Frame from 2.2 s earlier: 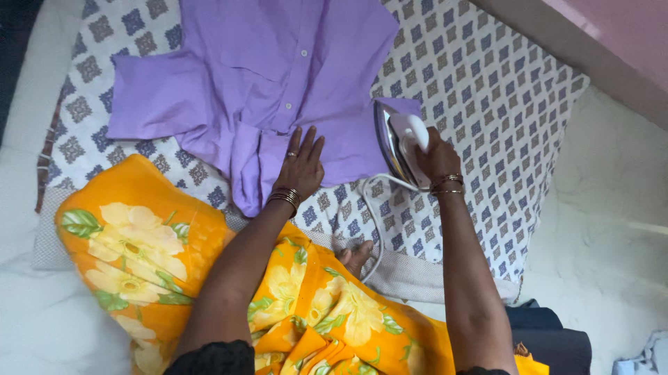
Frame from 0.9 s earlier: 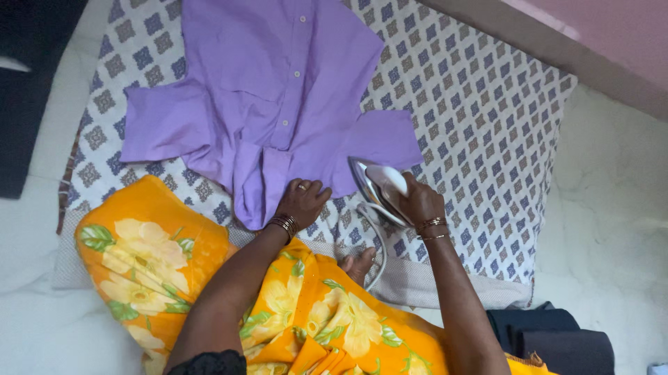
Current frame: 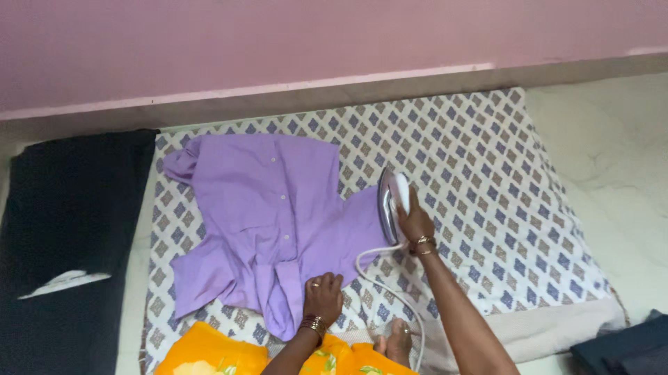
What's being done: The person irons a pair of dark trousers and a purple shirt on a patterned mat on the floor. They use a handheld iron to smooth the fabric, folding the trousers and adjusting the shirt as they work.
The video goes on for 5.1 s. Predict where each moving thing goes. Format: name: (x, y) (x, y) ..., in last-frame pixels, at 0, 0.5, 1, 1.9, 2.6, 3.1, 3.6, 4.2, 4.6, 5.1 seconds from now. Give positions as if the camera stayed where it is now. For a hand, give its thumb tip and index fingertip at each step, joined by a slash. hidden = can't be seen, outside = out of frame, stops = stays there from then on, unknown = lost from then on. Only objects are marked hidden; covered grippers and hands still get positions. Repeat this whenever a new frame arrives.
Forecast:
white electric iron: (394, 204) (385, 215) (363, 229) (357, 192) (386, 189) (395, 228) (392, 203) (384, 298) (428, 272) (459, 276)
left hand: (340, 293)/(340, 276) (345, 288)/(345, 270) (349, 289)/(349, 271) (334, 288)/(333, 270) (330, 288)/(330, 272) (330, 288)/(331, 272) (337, 293)/(337, 277) (332, 295)/(335, 279) (326, 297)/(333, 282) (320, 299)/(327, 285)
right hand: (400, 204)/(415, 186) (401, 199)/(417, 176) (387, 212)/(400, 186) (366, 192)/(382, 177) (396, 194)/(412, 179) (399, 236)/(409, 210) (388, 196)/(402, 172) (384, 274)/(381, 247) (418, 244)/(426, 220) (438, 245)/(452, 230)

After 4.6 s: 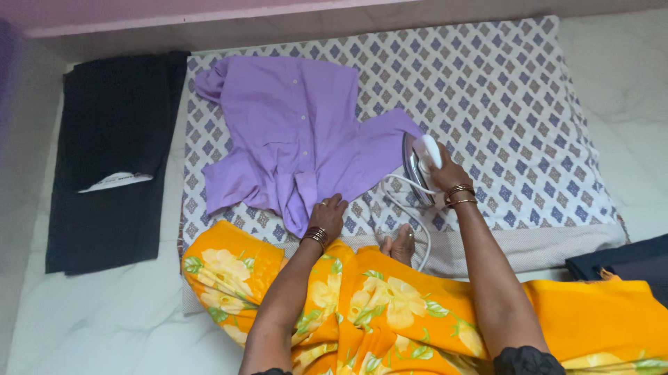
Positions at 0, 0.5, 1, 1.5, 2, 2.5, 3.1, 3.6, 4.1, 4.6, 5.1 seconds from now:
white electric iron: (422, 165) (444, 169) (485, 143) (482, 163) (488, 183) stops
purple short-sleeved shirt: (292, 135) (292, 135) (292, 135) (292, 135) (298, 135) (294, 145) (341, 95) (217, 87) (261, 146) (264, 135) (278, 138)
left hand: (339, 216)/(345, 204) (333, 218)/(340, 206) (333, 219)/(338, 209) (337, 217)/(342, 210) (344, 203)/(344, 201) (361, 110)/(364, 110) outside unknown
right hand: (429, 166)/(438, 143) (451, 168)/(466, 155) (470, 165)/(484, 156) (470, 178)/(483, 168) (529, 201)/(534, 194) (335, 197)/(360, 164) (387, 129)/(439, 112) (451, 99)/(447, 95) (503, 86)/(504, 79) (394, 178)/(390, 172) (368, 146)/(377, 132)

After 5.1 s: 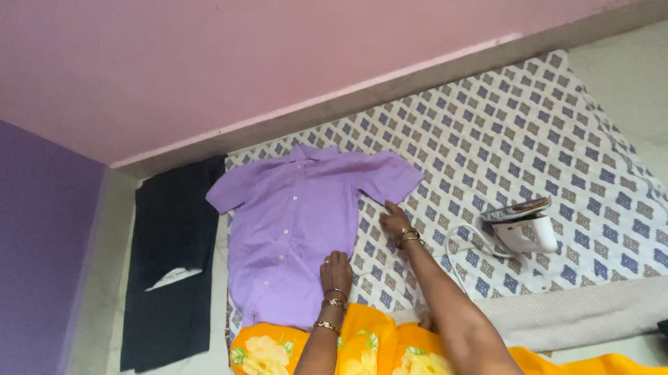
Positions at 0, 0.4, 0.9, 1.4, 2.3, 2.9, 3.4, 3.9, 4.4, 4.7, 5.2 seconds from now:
white electric iron: (521, 227) (521, 227) (521, 227) (521, 227) (521, 227) (521, 227) (470, 214) (384, 227) (377, 201) (406, 208) (422, 212)
purple short-sleeved shirt: (295, 227) (297, 226) (297, 229) (299, 230) (295, 226) (301, 236) (295, 245) stops
left hand: (346, 262)/(345, 257) (347, 284)/(347, 283) (357, 290)/(349, 284) (356, 289)/(346, 291) (353, 282)/(345, 292) (364, 290)/(361, 289) (368, 282)/(360, 274) (366, 289)/(361, 269) stops
right hand: (379, 213)/(386, 196) (412, 217)/(413, 208) (403, 213)/(401, 207) (417, 189)/(432, 183) (418, 186)/(430, 175) (553, 223)/(549, 193) (483, 221)/(491, 211) (389, 214)/(393, 199) (381, 191)/(390, 175) (412, 201)/(425, 186) (430, 207)/(442, 190)

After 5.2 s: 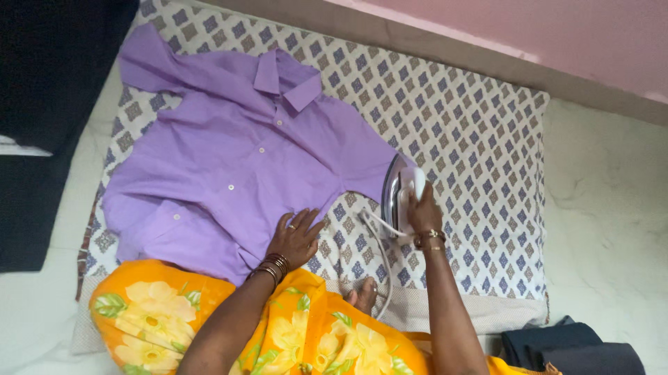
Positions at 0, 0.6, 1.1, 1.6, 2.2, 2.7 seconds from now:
white electric iron: (402, 194) (405, 208) (427, 210) (401, 196) (368, 129) (385, 166)
left hand: (314, 241)/(321, 221) (320, 227)/(326, 214) (378, 206)/(383, 192) (340, 219)/(342, 195) (320, 232)/(321, 205) (319, 234)/(321, 207)
right hand: (411, 192)/(427, 182) (415, 206)/(430, 193) (433, 206)/(450, 203) (405, 199)/(418, 184) (373, 123)/(389, 108) (393, 161)/(410, 147)

